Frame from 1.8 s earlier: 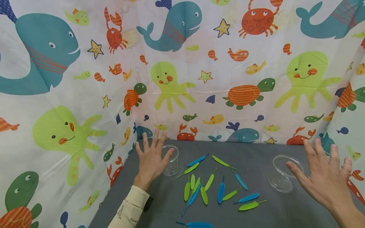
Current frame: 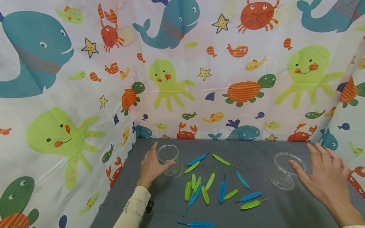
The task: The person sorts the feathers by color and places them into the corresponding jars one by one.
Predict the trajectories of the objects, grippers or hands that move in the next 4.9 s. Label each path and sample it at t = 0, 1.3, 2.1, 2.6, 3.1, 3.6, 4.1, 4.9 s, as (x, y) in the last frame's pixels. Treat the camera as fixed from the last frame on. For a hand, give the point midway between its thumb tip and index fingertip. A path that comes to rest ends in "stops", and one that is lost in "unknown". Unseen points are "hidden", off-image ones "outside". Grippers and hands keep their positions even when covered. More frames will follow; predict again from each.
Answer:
right hand: (299, 151) (284, 167) (276, 172) (272, 176) (265, 182) (255, 190) (249, 193) (251, 197)

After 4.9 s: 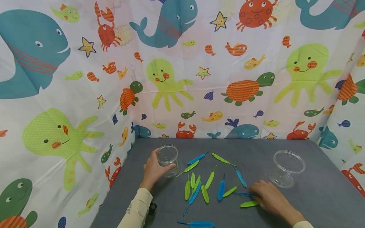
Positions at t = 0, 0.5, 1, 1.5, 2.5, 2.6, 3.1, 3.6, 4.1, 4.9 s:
small clear plastic jar: (169, 161) (169, 162) (168, 162) (168, 163) (169, 168) (169, 168) (166, 172) (165, 176) (167, 179) (167, 180)
blue feather: (246, 194) (246, 194) (238, 186) (231, 173) (217, 158) (216, 159) (210, 157) (202, 158) (192, 156) (173, 162)
left hand: (168, 156) (168, 156) (168, 156) (167, 157) (168, 162) (168, 163) (165, 166) (164, 170) (167, 173) (167, 174)
right hand: (250, 195) (249, 195) (240, 188) (233, 177) (218, 164) (217, 164) (209, 163) (201, 163) (192, 162) (173, 166)

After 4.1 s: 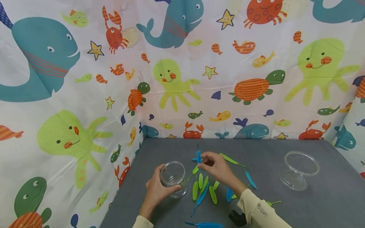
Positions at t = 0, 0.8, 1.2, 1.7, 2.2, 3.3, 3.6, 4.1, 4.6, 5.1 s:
blue feather: (198, 157) (180, 163) (178, 166) (176, 184) stops
light blue feather: (250, 179) (250, 179) (250, 179) (250, 179) (250, 179) (250, 179) (250, 179) (251, 173) (250, 172) (248, 168)
right hand: (199, 162) (180, 167) (179, 168) (183, 165) (207, 160) (242, 165) (247, 169) (249, 172) (249, 173) (246, 169)

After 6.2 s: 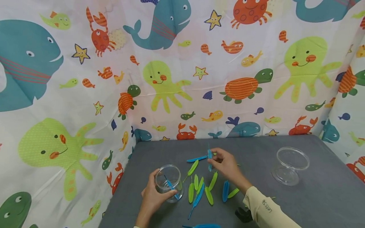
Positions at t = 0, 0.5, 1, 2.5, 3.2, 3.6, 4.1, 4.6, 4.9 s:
light blue feather: (210, 160) (201, 158) (191, 158) (175, 168) (177, 185) (176, 185) (174, 186) (175, 186) hidden
right hand: (209, 156) (200, 155) (191, 157) (173, 168) (177, 166) (186, 163) (207, 161) (223, 162) (225, 168)

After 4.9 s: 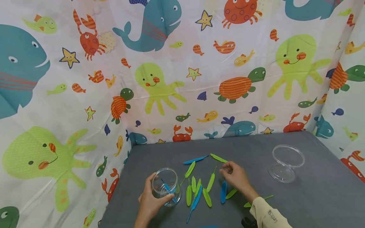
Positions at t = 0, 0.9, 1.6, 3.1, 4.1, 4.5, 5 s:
blue feather: (224, 191) (223, 193) (223, 191) (216, 178) (204, 172) (195, 171) (177, 167)
right hand: (222, 168) (222, 179) (220, 179) (212, 168) (201, 163) (193, 162) (176, 159)

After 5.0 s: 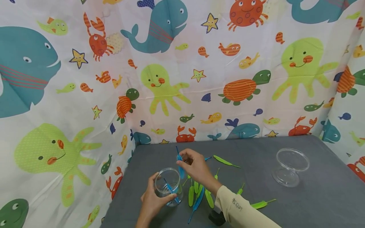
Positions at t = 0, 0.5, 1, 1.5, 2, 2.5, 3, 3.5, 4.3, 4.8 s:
blue feather: (181, 166) (172, 171) (172, 180) (171, 186) stops
blue feather: (206, 159) (206, 159) (206, 159) (206, 159) (206, 159) (206, 159) (206, 159) (206, 159) (187, 154) (190, 154)
right hand: (179, 159) (171, 165) (169, 169) (176, 165) (184, 165) (194, 165) (204, 163) (204, 163) (201, 161) (202, 159)

